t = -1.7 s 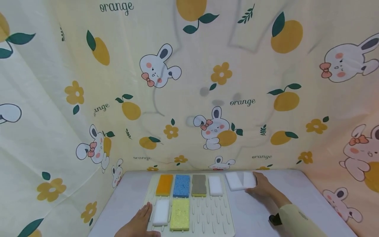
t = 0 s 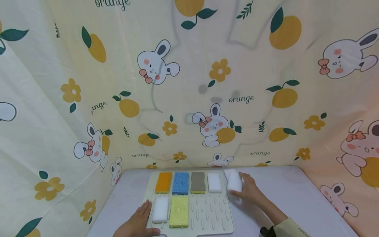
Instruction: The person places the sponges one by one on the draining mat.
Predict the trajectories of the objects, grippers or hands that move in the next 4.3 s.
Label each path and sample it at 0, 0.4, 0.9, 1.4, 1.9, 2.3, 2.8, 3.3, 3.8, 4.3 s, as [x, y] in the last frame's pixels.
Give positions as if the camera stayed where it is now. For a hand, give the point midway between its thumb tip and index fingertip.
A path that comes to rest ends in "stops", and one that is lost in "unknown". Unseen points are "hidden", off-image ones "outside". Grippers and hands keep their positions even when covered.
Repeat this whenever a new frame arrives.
white sponge: [235, 181] [229, 186] [219, 192] [209, 201] [203, 206] [201, 207] stops
right hand: [238, 182] [232, 186] [222, 193] [213, 201] [207, 205] [203, 207] [202, 207] [202, 207] [206, 201] [217, 192]

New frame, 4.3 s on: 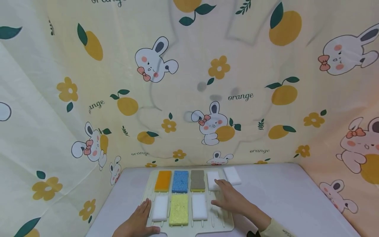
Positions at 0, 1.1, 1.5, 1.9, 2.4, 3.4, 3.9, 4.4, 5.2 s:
white sponge: [232, 175] [232, 175] [232, 175] [231, 175] [231, 175] [231, 176] [232, 178] [228, 185] [220, 198]
right hand: [217, 191] [233, 177] [235, 175] [235, 174] [235, 174] [234, 174] [235, 177] [232, 185] [225, 198]

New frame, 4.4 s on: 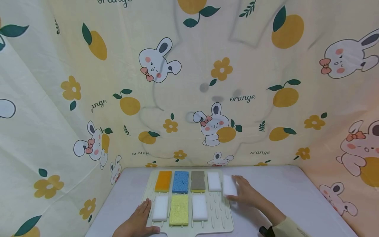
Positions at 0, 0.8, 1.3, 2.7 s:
white sponge: [229, 186] [222, 198] [219, 206] [218, 207]
right hand: [232, 186] [225, 198] [222, 206] [224, 205]

